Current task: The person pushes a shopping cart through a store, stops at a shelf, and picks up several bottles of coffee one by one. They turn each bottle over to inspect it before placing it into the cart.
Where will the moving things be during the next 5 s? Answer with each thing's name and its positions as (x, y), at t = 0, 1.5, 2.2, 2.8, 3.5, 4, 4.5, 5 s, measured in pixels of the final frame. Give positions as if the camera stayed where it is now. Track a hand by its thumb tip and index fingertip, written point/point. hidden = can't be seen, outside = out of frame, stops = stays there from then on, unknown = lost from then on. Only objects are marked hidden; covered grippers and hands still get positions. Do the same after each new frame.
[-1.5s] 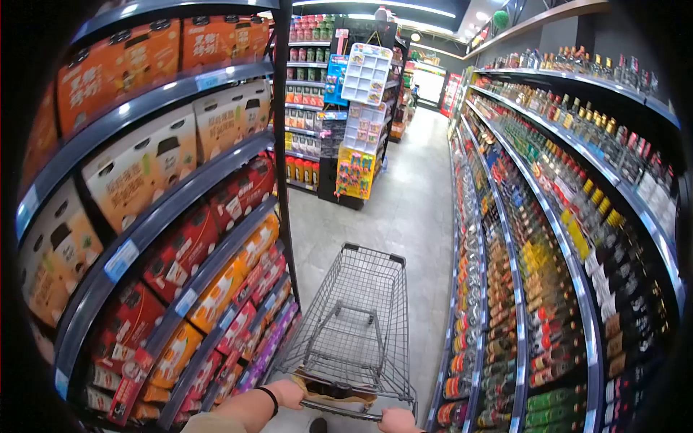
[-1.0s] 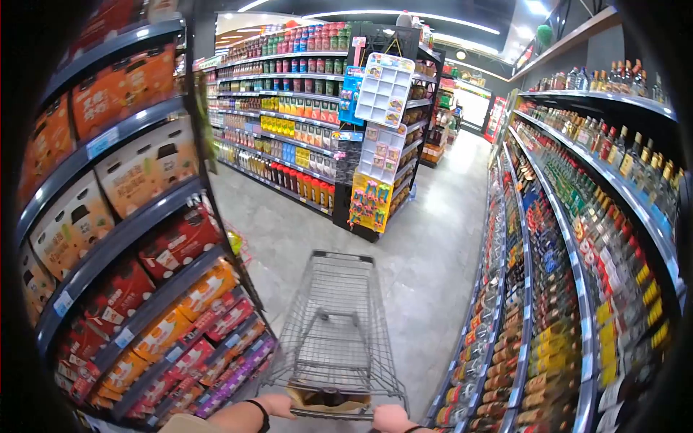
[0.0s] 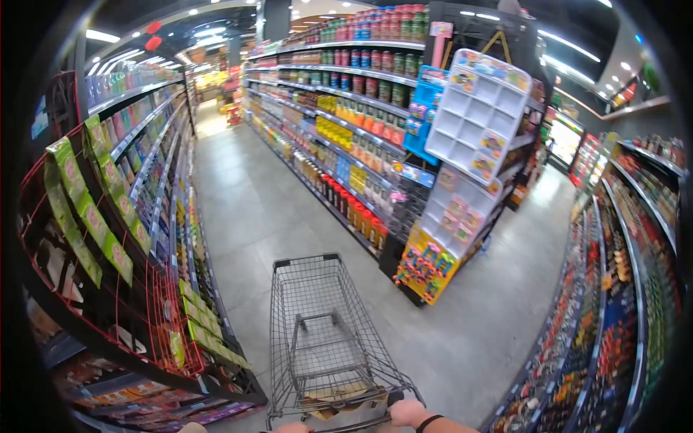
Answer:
metal wire shopping cart: (323, 338) (289, 176) (259, 148) (244, 131) (245, 121) (244, 118) (232, 119) (227, 115)
left hand: outside (292, 212)/(293, 214) (256, 172)/(254, 174) (238, 144)/(238, 145) (236, 130)/(235, 132) (223, 125)/(224, 128) (213, 123)/(214, 124) (217, 124)/(217, 125)
right hand: (395, 419)/(394, 416) (338, 200)/(340, 204) (289, 160)/(290, 163) (269, 141)/(270, 142) (258, 127)/(258, 130) (238, 126)/(238, 128) (220, 121)/(221, 122) (208, 144)/(210, 147)

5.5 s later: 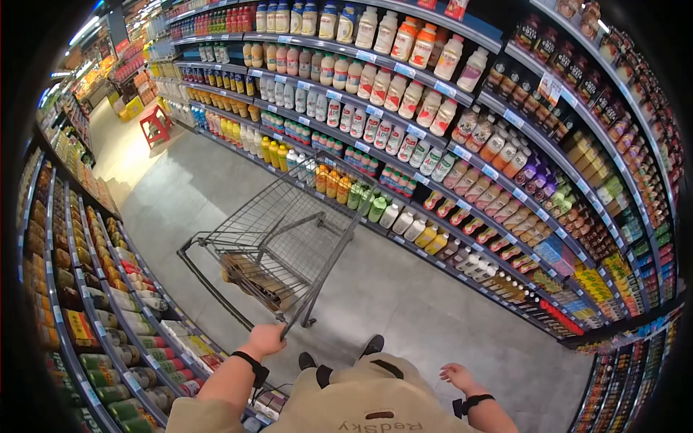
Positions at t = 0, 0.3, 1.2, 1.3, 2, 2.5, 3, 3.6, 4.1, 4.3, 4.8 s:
metal wire shopping cart: (277, 247) (281, 245) (295, 238) stops
black Starbucks coffee bottle: (494, 76) (494, 76) (494, 76) (494, 76) (494, 76) (494, 76) (494, 76) (494, 76) (494, 76) (494, 77) (500, 89)
left hand: (285, 341)/(281, 331) (297, 334)/(294, 322) (309, 333)/(301, 327) (309, 332)/(301, 326) (320, 304)/(312, 295) (361, 195)/(358, 189) (442, 135)/(441, 130) (492, 85)/(490, 68) (496, 80)/(494, 63) (499, 82)/(496, 65) (502, 91)/(506, 72)
right hand: (445, 372)/(441, 370) (469, 366)/(465, 366) (479, 384)/(475, 385) (474, 386)/(470, 387) (485, 351)/(482, 354) (487, 245)/(482, 243) (529, 189)/(526, 179) (523, 124)/(521, 107) (504, 97)/(504, 81) (502, 97)/(504, 79) (505, 105)/(505, 88)

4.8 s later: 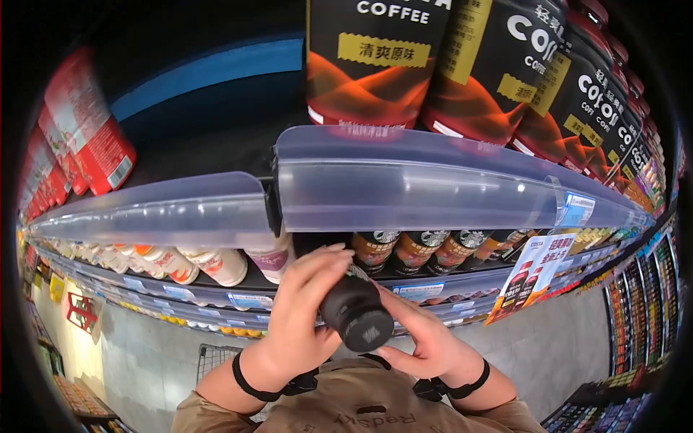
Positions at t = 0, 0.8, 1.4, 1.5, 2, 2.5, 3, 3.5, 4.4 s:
black Starbucks coffee bottle: (353, 304) (361, 428) outside outside outside outside outside outside outside
left hand: (360, 310)/(348, 262) outside/(341, 428) outside outside outside outside outside outside outside
right hand: (382, 349)/(368, 286) (403, 428)/(373, 411) outside outside outside outside outside outside outside

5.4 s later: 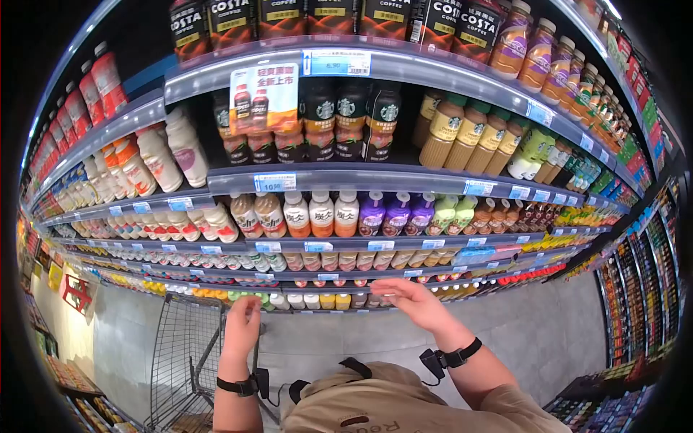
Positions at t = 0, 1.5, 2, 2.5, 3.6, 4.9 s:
black Starbucks coffee bottle: (230, 132) (223, 164) (241, 232) (324, 319) outside (228, 402)
left hand: (256, 309)/(257, 303) (223, 170)/(215, 130) (263, 246)/(230, 201) (316, 331)/(293, 297) outside (229, 404)/(230, 408)
right hand: (392, 301)/(377, 284) (238, 196)/(235, 141) (276, 242)/(262, 194) (368, 346)/(351, 321) outside (218, 412)/(222, 414)

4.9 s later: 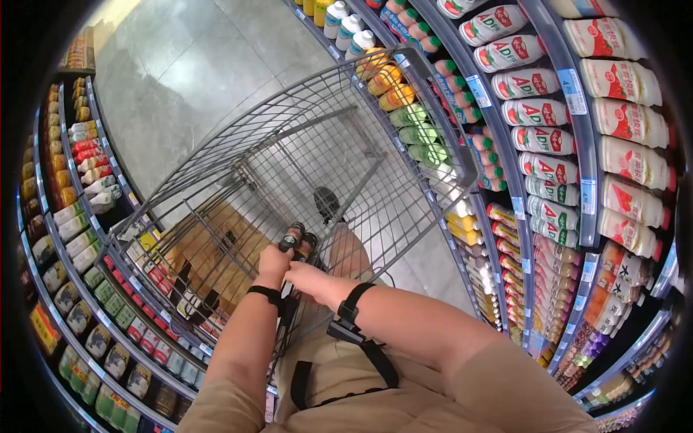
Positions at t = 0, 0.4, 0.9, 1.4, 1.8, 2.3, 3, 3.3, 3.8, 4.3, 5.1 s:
black Starbucks coffee bottle: hidden hidden hidden hidden hidden hidden hidden hidden hidden (629, 396) outside
left hand: (293, 251)/(283, 249) (283, 257)/(273, 257) (272, 312)/(277, 303) (430, 370)/(436, 355) (521, 377)/(525, 369) (576, 389)/(581, 382) unknown
right hand: (284, 277)/(278, 270) (349, 256)/(337, 248) (466, 378)/(460, 366) (488, 405)/(490, 395) (504, 412)/(506, 405) (546, 404)/(550, 396) (624, 384)/(644, 372) (633, 377)/(644, 365) (636, 374)/(647, 364) (609, 400)/(634, 385) outside/(510, 422)

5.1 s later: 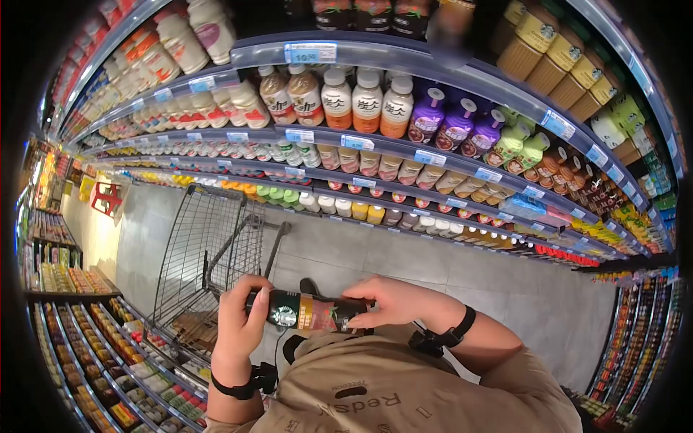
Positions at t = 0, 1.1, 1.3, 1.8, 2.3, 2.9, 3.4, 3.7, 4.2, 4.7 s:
black Starbucks coffee bottle: (306, 312) (166, 384) (169, 371) (190, 311) (218, 299) (220, 296) (222, 303) (222, 303) hidden hidden
left hand: (265, 293)/(267, 287) (158, 391)/(156, 388) (161, 379)/(159, 376) (184, 311)/(184, 312) (218, 301)/(216, 302) (221, 300)/(220, 302) (190, 316)/(191, 314) (196, 344)/(197, 341) (204, 324)/(205, 316) (288, 242)/(291, 228)
right hand: (353, 331)/(340, 313) (169, 366)/(172, 362) (174, 356)/(176, 351) (195, 312)/(201, 306) (212, 299)/(220, 297) (202, 275)/(208, 275) (203, 278)/(205, 274) (258, 314)/(257, 302) (316, 321)/(313, 308) (438, 284)/(429, 268)

